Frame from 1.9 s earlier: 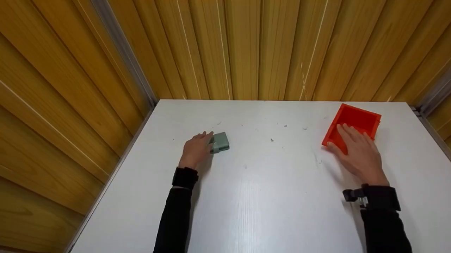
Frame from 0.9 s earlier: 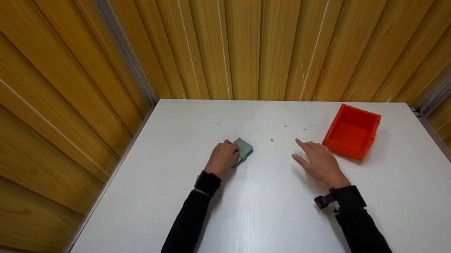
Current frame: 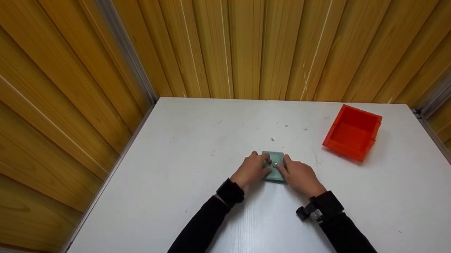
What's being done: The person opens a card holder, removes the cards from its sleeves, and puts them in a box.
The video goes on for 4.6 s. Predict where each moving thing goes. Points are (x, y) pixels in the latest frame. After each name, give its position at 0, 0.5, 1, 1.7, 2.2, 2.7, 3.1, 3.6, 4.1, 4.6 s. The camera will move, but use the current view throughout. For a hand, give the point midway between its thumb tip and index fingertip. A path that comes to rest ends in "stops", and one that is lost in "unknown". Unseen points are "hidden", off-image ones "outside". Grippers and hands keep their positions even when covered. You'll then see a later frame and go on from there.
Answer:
left hand: (275, 169) (271, 163) (270, 168) (278, 162) (279, 161) (280, 162) (277, 162) (275, 162) (267, 161) (282, 170)
right hand: (284, 168) (284, 168) (281, 169) (286, 168) (288, 170) (289, 170) (289, 172) (294, 171) (302, 172) (302, 172)

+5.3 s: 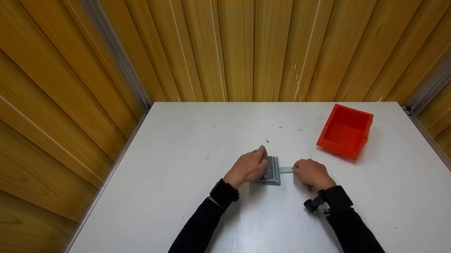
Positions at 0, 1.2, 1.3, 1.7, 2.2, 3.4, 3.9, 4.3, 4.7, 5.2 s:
green card holder: (270, 171) (256, 170) (256, 170) (258, 170) (267, 169) (270, 171) stops
black VIP card: hidden (265, 169) (265, 169) (269, 169) (277, 168) stops
left hand: (269, 163) (243, 173) (243, 173) (247, 172) (255, 172) (274, 168) stops
right hand: (298, 174) (301, 174) (302, 173) (278, 167) (282, 170) stops

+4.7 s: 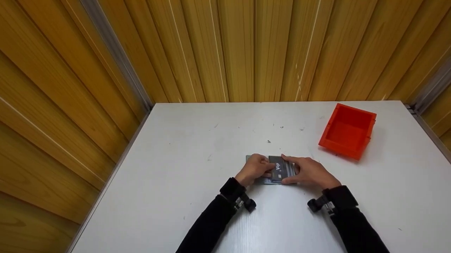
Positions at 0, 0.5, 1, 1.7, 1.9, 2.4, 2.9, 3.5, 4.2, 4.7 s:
black VIP card: (278, 169) (277, 168) (270, 167) (262, 166) (260, 165) (260, 159) (258, 152) (263, 155) (276, 166) (277, 166)
left hand: (277, 169) (276, 169) (270, 168) (262, 167) (260, 167) (258, 161) (256, 154) (261, 156) (276, 167) (277, 168)
right hand: (285, 171) (285, 171) (285, 171) (285, 172) (285, 172) (285, 172) (285, 172) (285, 151) (284, 159) (284, 160)

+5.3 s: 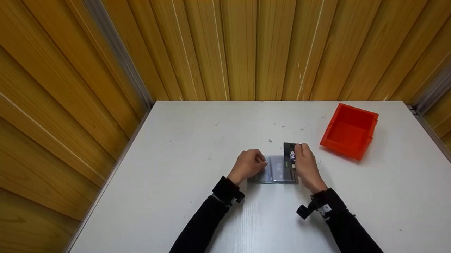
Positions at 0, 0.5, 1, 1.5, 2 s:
black VIP card: (290, 155) (305, 148) (315, 146) (339, 132) (355, 120)
left hand: (270, 166) (266, 170) (264, 170) stops
right hand: (300, 150) (315, 142) (324, 140) (350, 128) (372, 114)

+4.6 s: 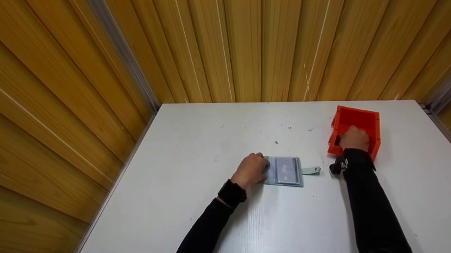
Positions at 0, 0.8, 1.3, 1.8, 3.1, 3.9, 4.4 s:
left hand: (270, 173) (270, 174) (270, 174) (270, 174) (268, 162) (267, 174) (282, 169)
right hand: (350, 138) (332, 114) (294, 154) (290, 169) (274, 181) (294, 174) (295, 173)

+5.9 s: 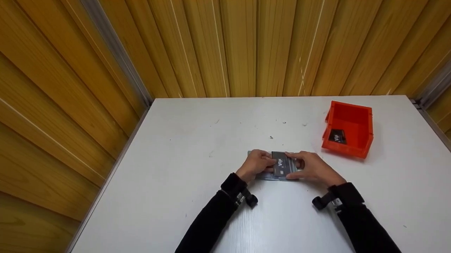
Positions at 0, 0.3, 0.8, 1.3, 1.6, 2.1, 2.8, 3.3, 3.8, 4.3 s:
black VIP card: (281, 164) (279, 164) (269, 164) (265, 164) (265, 164) (261, 156) (261, 151) (263, 152) (275, 163) (280, 167)
left hand: (279, 164) (278, 164) (268, 163) (264, 163) (263, 163) (259, 156) (259, 151) (260, 153) (273, 162) (280, 166)
right hand: (290, 169) (290, 169) (289, 168) (289, 169) (290, 168) (289, 168) (290, 168) (293, 149) (286, 153) (288, 156)

